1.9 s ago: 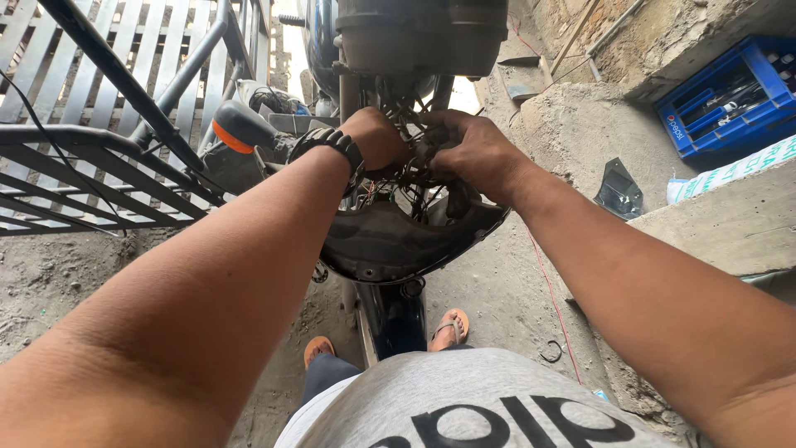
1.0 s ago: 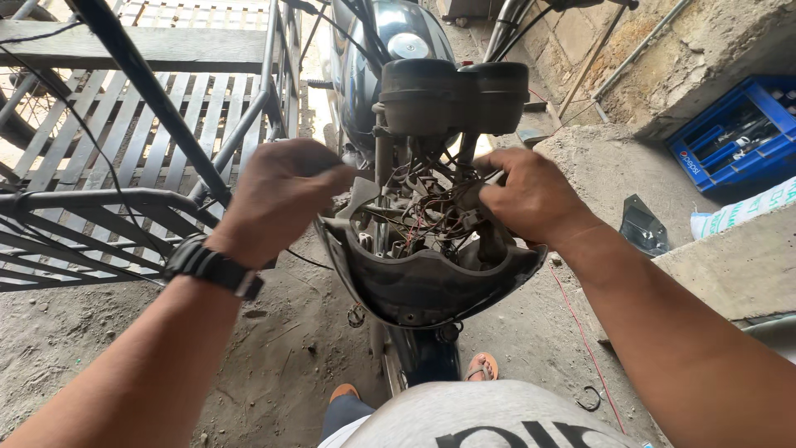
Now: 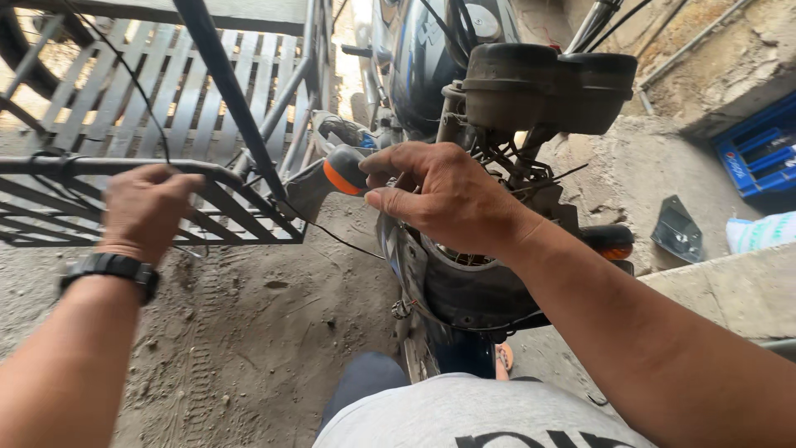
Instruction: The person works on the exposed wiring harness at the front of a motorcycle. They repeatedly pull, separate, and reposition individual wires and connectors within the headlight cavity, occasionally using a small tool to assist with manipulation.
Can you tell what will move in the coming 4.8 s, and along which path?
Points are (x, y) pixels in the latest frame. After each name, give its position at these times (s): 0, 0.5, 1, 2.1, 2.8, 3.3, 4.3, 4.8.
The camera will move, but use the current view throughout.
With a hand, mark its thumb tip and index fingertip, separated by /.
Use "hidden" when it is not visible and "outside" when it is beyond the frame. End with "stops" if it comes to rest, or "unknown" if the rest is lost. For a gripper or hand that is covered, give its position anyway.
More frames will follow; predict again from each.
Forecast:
loose black wire: hidden hidden hidden hidden (351, 310) (493, 289) (502, 222) (469, 203)
right hand: (377, 201)/(365, 174) (408, 185)/(398, 160) (473, 164)/(466, 145) (559, 210)/(536, 194) (376, 156)/(356, 154) (497, 181)/(476, 200) (617, 90)/(616, 94) (565, 147)/(559, 150)

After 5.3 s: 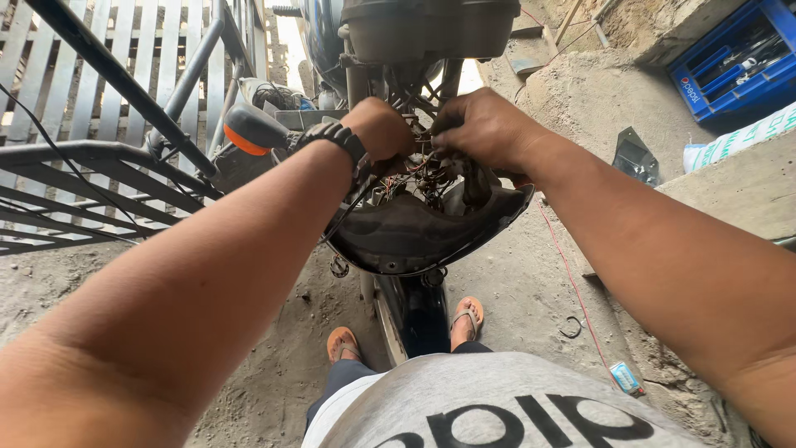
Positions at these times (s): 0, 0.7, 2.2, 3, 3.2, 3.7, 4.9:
left hand: (403, 162)/(387, 158) (410, 169)/(396, 163) (425, 168)/(409, 161) (427, 168)/(406, 164) (427, 168)/(406, 165) (425, 166)/(397, 168) (417, 165)/(393, 165)
right hand: (435, 141)/(434, 135) (444, 158)/(435, 137) (432, 156)/(437, 146) (442, 162)/(428, 139) (441, 159)/(428, 134) (433, 157)/(424, 141) (411, 157)/(427, 153)

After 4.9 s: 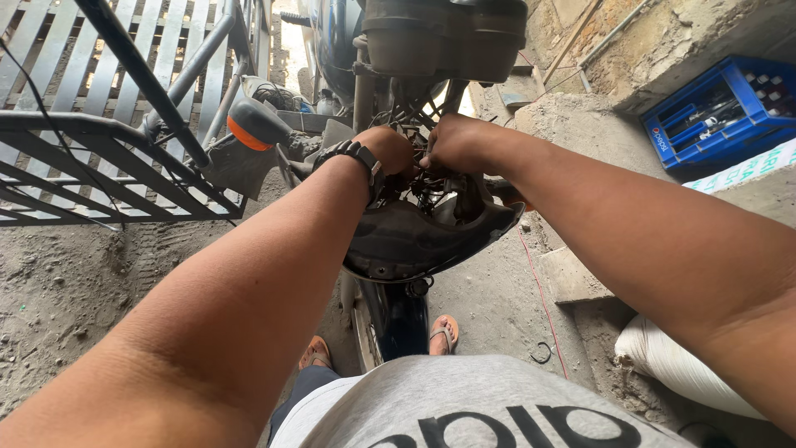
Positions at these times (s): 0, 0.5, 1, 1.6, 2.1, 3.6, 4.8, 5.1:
tangled wiring harness: (425, 187) (424, 185) (424, 188) (423, 188) (422, 190) (422, 189) (417, 171) (413, 170)
left hand: (422, 175)/(397, 174) (420, 180)/(397, 178) (421, 184)/(399, 183) (417, 184)/(397, 182) (417, 183)/(398, 181) (409, 180)/(389, 182) (346, 64)/(348, 72) (309, 72)/(310, 77)
right hand: (421, 165)/(435, 164) (421, 165)/(426, 164) (431, 160)/(428, 161) (439, 175)/(427, 164) (427, 175)/(428, 172) (423, 170)/(423, 179) (432, 173)/(434, 176) (431, 156)/(431, 154)

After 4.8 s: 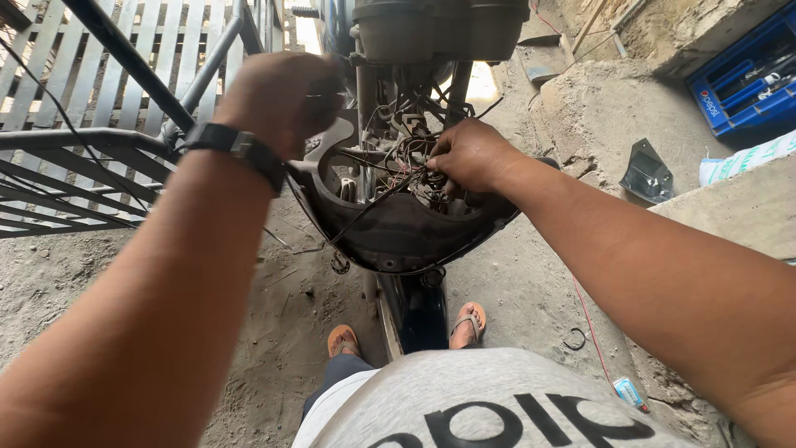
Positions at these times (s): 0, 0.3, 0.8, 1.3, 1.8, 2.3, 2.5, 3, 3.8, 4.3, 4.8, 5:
tangled wiring harness: (414, 162) (408, 162) (401, 170) (418, 161) (417, 160) (406, 173) stops
small blue-handled tool: (318, 97) (306, 109) hidden hidden hidden hidden hidden hidden hidden hidden hidden hidden
left hand: (326, 59)/(329, 67) (285, 72)/(288, 77) (322, 75)/(323, 82) (371, 128)/(358, 122) (376, 165)/(364, 150) (370, 156)/(370, 153) (370, 159)/(369, 150) (382, 145)/(372, 143) (397, 133)/(398, 135) (399, 138)/(400, 138) (391, 140)/(384, 141) (394, 141)/(386, 142)
right hand: (429, 163)/(433, 166) (425, 146)/(427, 143) (401, 156)/(412, 147) (441, 136)/(432, 129) (442, 136)/(436, 134) (393, 166)/(414, 154) (396, 166)/(412, 155) (400, 147)/(406, 148) (409, 137)/(412, 146) (416, 144)/(412, 149) (411, 141)/(413, 145) (411, 139)/(417, 143)

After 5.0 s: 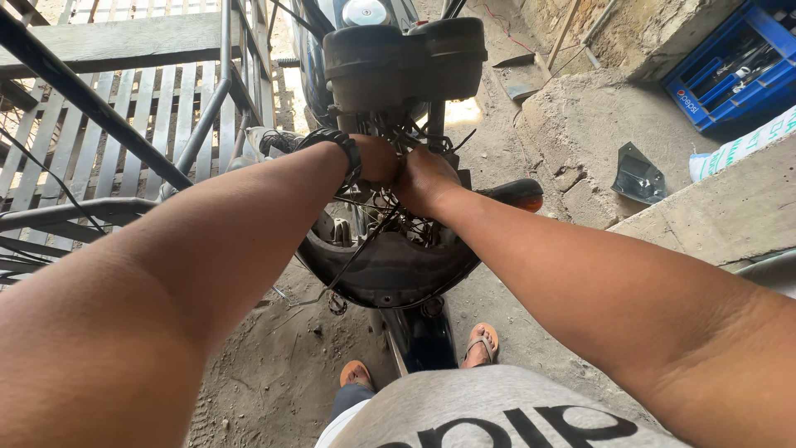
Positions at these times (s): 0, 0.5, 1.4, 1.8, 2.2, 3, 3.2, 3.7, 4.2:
left hand: (383, 180)/(376, 181) (384, 182)/(392, 173) (378, 184)/(379, 184) (377, 179)/(380, 175) (383, 178)/(400, 174) (388, 182)/(397, 184) (391, 180)/(392, 181) (376, 181)/(381, 180) (378, 188)/(374, 185)
right hand: (396, 180)/(403, 182) (400, 186)/(406, 188) (390, 179)/(397, 191) (400, 182)/(405, 187) (396, 180)/(402, 184) (398, 184)/(400, 187) (395, 180)/(405, 185) (390, 184)/(406, 187) (415, 169)/(418, 164)

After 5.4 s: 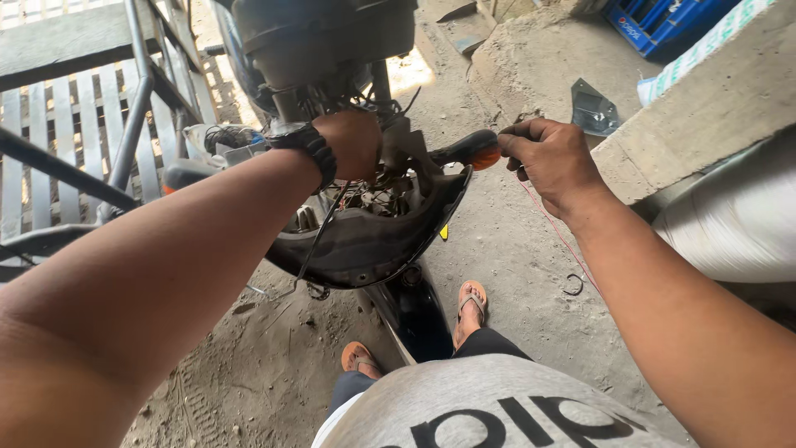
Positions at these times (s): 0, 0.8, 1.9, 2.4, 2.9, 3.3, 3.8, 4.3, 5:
loose black wire: (322, 228) (313, 227) (332, 242) stops
tangled wiring harness: (373, 193) (367, 193) (364, 168) (363, 172) stops
left hand: (375, 177)/(364, 160) (365, 177)/(352, 164) (289, 163)/(277, 168) (275, 167)/(268, 170) (273, 167)/(269, 172) (255, 168)/(257, 175) (281, 157)/(282, 164) (292, 154)/(292, 165) (272, 148)/(280, 140)
right hand: (500, 141)/(498, 142) (516, 141)/(513, 142) (388, 174)/(385, 164) (388, 173)/(391, 163) (385, 173)/(382, 166) (392, 155)/(387, 148) (393, 148)/(389, 144) (395, 147)/(389, 145) (386, 163)/(381, 155)

